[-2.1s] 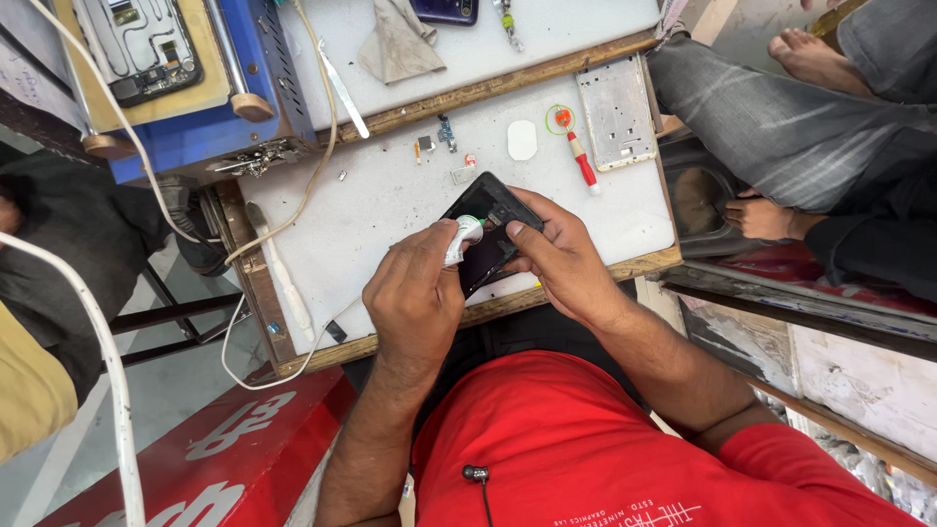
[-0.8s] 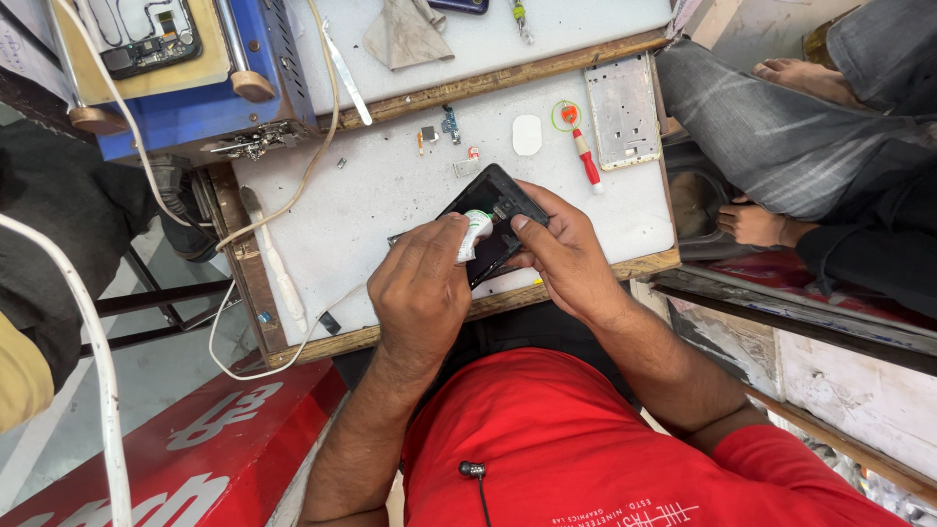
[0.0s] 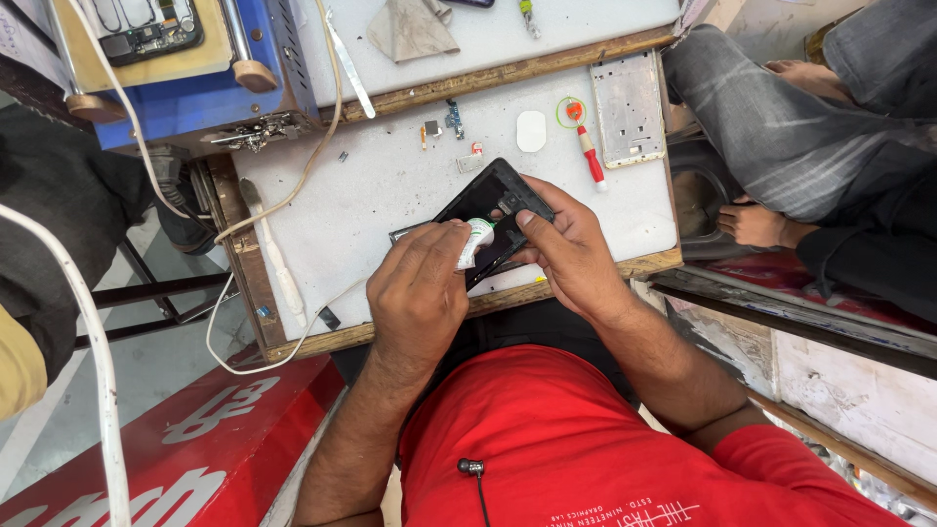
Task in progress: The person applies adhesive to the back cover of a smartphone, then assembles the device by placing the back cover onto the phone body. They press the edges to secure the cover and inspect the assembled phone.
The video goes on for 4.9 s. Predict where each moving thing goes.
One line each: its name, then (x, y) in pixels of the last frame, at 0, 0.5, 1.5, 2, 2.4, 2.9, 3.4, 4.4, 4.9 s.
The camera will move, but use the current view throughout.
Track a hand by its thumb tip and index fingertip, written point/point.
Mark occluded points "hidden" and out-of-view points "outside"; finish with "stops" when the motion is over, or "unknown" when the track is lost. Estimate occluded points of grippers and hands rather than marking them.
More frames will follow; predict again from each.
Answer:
glue tube with green nozzle: (474, 240) (472, 239) (462, 235) (455, 232) (307, 229) (299, 222) stops
black phone back cover: (490, 222) (488, 224) (489, 226) (493, 225) (562, 254) (517, 272) (493, 251) (479, 243) (486, 258)
fingerprint sensor with orange flex cable: (430, 130) (430, 130) (430, 130) (430, 130) (430, 130) hidden hidden (490, 247) (501, 246)
left hand: (448, 245)/(460, 221) (445, 248)/(456, 221) (432, 247)/(444, 215) (435, 246)/(438, 220) (322, 215)/(283, 190) (435, 138)/(431, 121) (461, 246)/(454, 236) (487, 232)/(463, 217) (493, 235)/(474, 225)
right hand: (524, 216)/(505, 180) (521, 217)/(505, 179) (519, 217)/(502, 181) (526, 215)/(510, 181) (611, 224)/(598, 205) (565, 241)/(547, 221) (536, 224)/(519, 201) (518, 230)/(508, 200) (504, 241)/(503, 212)

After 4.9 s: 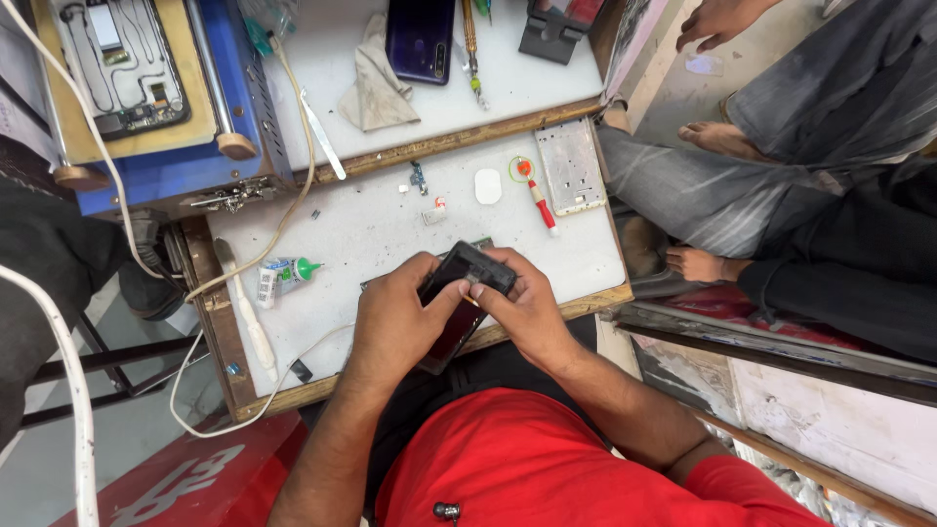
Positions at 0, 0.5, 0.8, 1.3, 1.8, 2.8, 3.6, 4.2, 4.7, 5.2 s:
glue tube with green nozzle: (283, 277) (283, 277) (283, 277) (283, 277) (283, 277) hidden (265, 269) (263, 280) stops
black phone back cover: (458, 305) (459, 296) (452, 302) (444, 290) (330, 244) (382, 233) (392, 232) stops
fingerprint sensor with orange flex cable: (471, 293) (477, 276) (477, 288) (465, 271) (337, 214) (414, 221) stops
left hand: (463, 283)/(445, 275) (440, 301)/(431, 281) (419, 311)/(417, 287) (384, 300)/(439, 284) (260, 269)/(350, 244) (361, 235)/(345, 218) (323, 273)/(297, 256) (339, 279)/(332, 289) (362, 339)/(350, 341) (409, 339)/(402, 333)
right hand: (474, 289)/(471, 262) (480, 275)/(480, 251) (478, 281)/(474, 256) (459, 268)/(442, 230) (680, 243)/(647, 249) (523, 301)/(534, 265) (552, 250)/(532, 235) (543, 255)/(534, 232) (547, 253)/(550, 221) (560, 282)/(571, 248)

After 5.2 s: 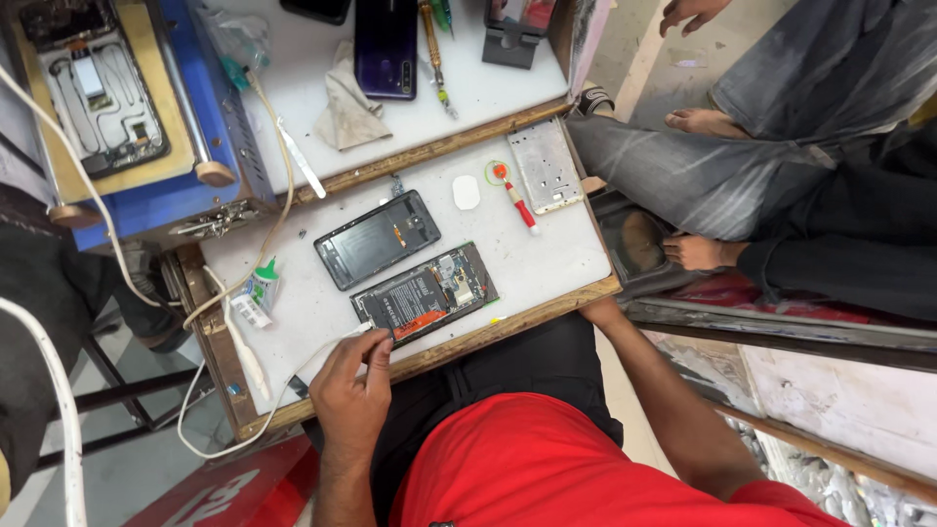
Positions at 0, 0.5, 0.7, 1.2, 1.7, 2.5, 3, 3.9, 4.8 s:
black phone back cover: (376, 240) (376, 240) (376, 240) (376, 240) (376, 240) (379, 229) (379, 245) (391, 251) (408, 258)
fingerprint sensor with orange flex cable: (403, 230) (403, 230) (403, 230) (403, 230) (403, 230) (400, 224) (407, 231) (420, 244) hidden
gray cleaning cloth: (348, 110) (348, 110) (348, 110) (348, 110) (334, 86) (342, 110) stops
left hand: (390, 342)/(383, 336) (351, 372)/(354, 357) (320, 368)/(310, 355) (388, 338)/(350, 296) (339, 118)/(312, 94) (368, 277)/(346, 216) (345, 264)/(345, 240) (352, 270)/(353, 245) (356, 281)/(359, 265)
right hand: (550, 277)/(559, 242) (602, 276)/(591, 267) (530, 327)/(511, 317) (476, 301)/(478, 254) (489, 292)/(490, 246) (494, 301)/(490, 256) (500, 267)/(497, 227) (424, 243)/(422, 218) (444, 244)/(433, 227)

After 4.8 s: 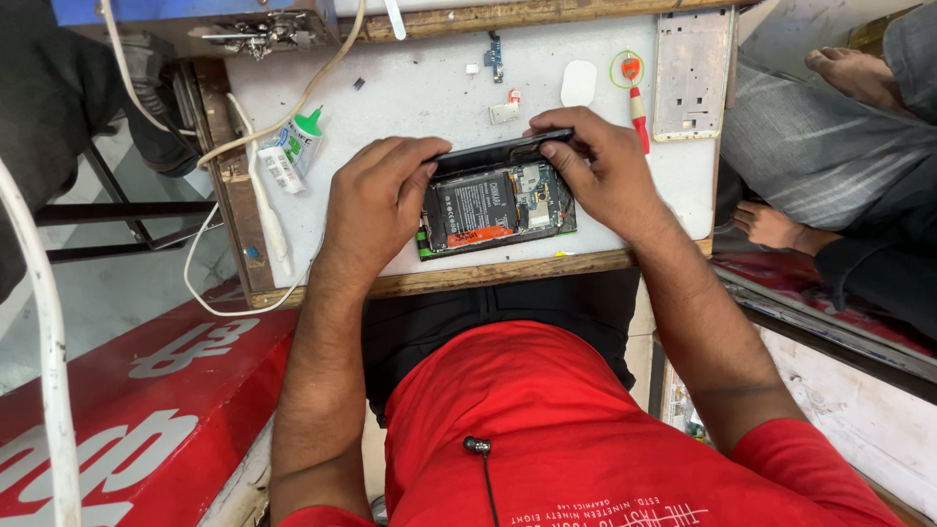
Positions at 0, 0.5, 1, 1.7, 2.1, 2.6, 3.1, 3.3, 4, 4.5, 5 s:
black phone back cover: (498, 154) (495, 201) (492, 208) (497, 202) (503, 171) (416, 137) (410, 129) stops
open phone body with battery: (498, 206) (498, 206) (498, 206) (498, 206) (498, 206) (498, 206) (526, 201) (532, 199) (555, 191) (568, 189) (567, 193)
white charging cable: (221, 313) (221, 313) (221, 313) (221, 313) (221, 313) (221, 313) (221, 313) (221, 313) (221, 313) (324, 312) (326, 320)
left hand: (433, 166)/(443, 146) (439, 244)/(455, 219) (454, 264)/(459, 242) (473, 251)/(472, 198) (447, 192)/(459, 168) (374, 149)/(366, 115) (488, 227)/(484, 173) (501, 225)/(503, 156) (523, 208)/(519, 178) (488, 247)/(468, 217) (490, 259)/(481, 241)
right hand: (545, 149)/(539, 123) (569, 221)/(551, 192) (552, 253)/(545, 224) (545, 233)/(542, 198) (550, 172)/(541, 140) (591, 188)/(586, 166) (547, 263)/(542, 251) (518, 307)/(509, 299) (557, 250)/(560, 208) (561, 216)/(560, 196) (556, 221)/(555, 200)

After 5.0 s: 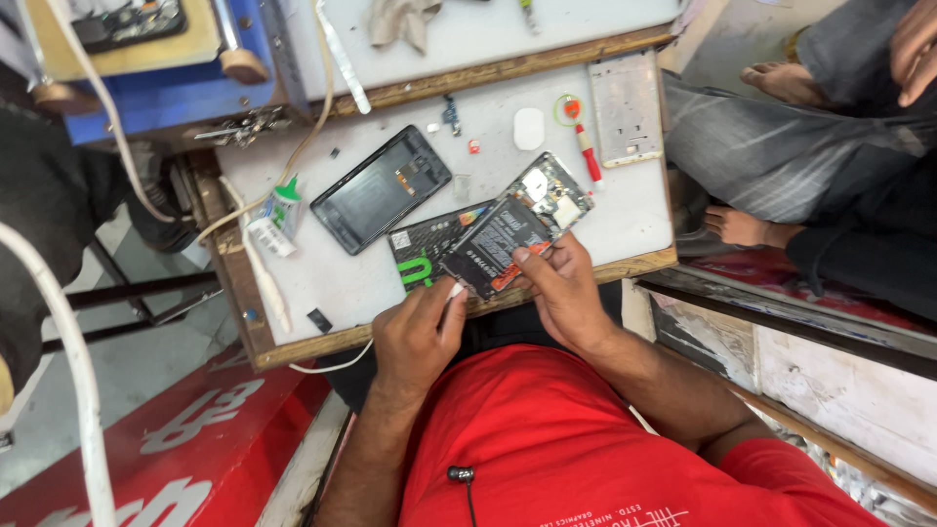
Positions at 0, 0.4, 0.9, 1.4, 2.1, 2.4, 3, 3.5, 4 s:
black phone back cover: (381, 184) (381, 184) (381, 184) (385, 177) (434, 225) (458, 223) (472, 234) (417, 230) (404, 239)
open phone body with battery: (517, 225) (547, 217) (570, 228) (561, 233) (545, 229) (536, 229) (520, 234) (525, 258) (521, 274)
fingerprint sensor with orange flex cable: (407, 174) (407, 174) (407, 174) (403, 170) (441, 199) (465, 196) (444, 199) (426, 201) (406, 218)
white charging cable: (322, 369) (343, 364) (364, 360) (388, 355) stops
left hand: (464, 292)/(452, 277) (479, 344)/(472, 335) (432, 320)/(418, 299) (385, 218)/(351, 142) (428, 245)/(431, 221) (442, 248)/(445, 203) (468, 264)/(468, 208) (394, 243)/(420, 216) (415, 257)/(406, 239)
right hand: (520, 249)/(516, 230) (558, 238)/(555, 219) (584, 247)/(575, 210) (564, 253)/(552, 222) (545, 250)/(534, 218) (537, 253)/(524, 218) (526, 255)/(514, 221) (548, 265)/(521, 229) (554, 279)/(519, 238)

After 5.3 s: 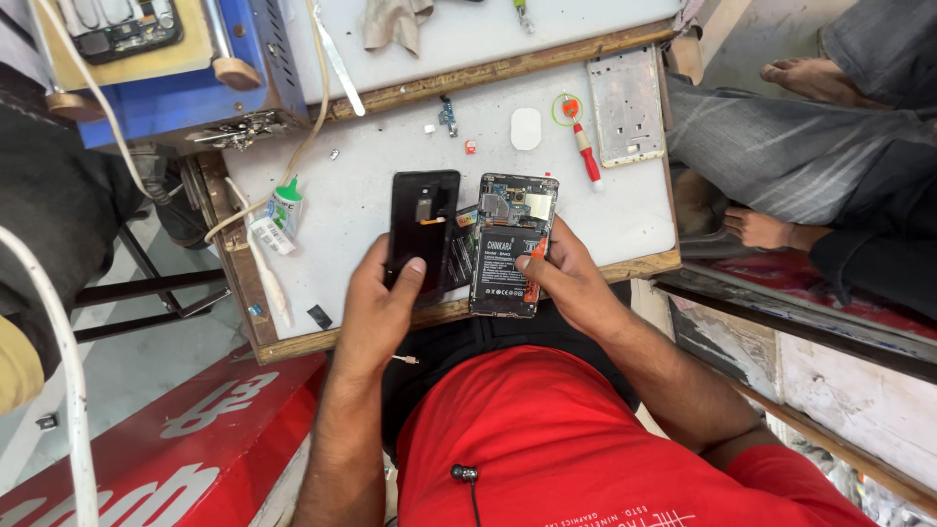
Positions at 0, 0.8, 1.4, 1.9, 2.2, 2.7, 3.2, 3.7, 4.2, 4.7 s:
black phone back cover: (422, 237) (446, 238) (447, 232) (467, 227) (471, 227) (386, 221) (375, 234) stops
open phone body with battery: (512, 244) (490, 242) (491, 243) (504, 228) (507, 231) (498, 240) (500, 241) (499, 235) stops
left hand: (423, 263)/(425, 238) (467, 276)/(438, 217) (462, 264)/(437, 206) (494, 269)/(448, 205) (493, 269)/(451, 205) (413, 250)/(373, 199) (460, 279)/(443, 235) (502, 306)/(449, 228) (496, 318)/(451, 225) (494, 318)/(452, 227)
right hand: (522, 261)/(515, 216) (494, 263)/(489, 217) (517, 239)/(489, 218) (540, 231)/(484, 221) (528, 235)/(488, 230) (529, 255)/(504, 231) (523, 277)/(501, 230) (515, 292)/(506, 213) (513, 303)/(525, 199) (519, 302)/(528, 202)

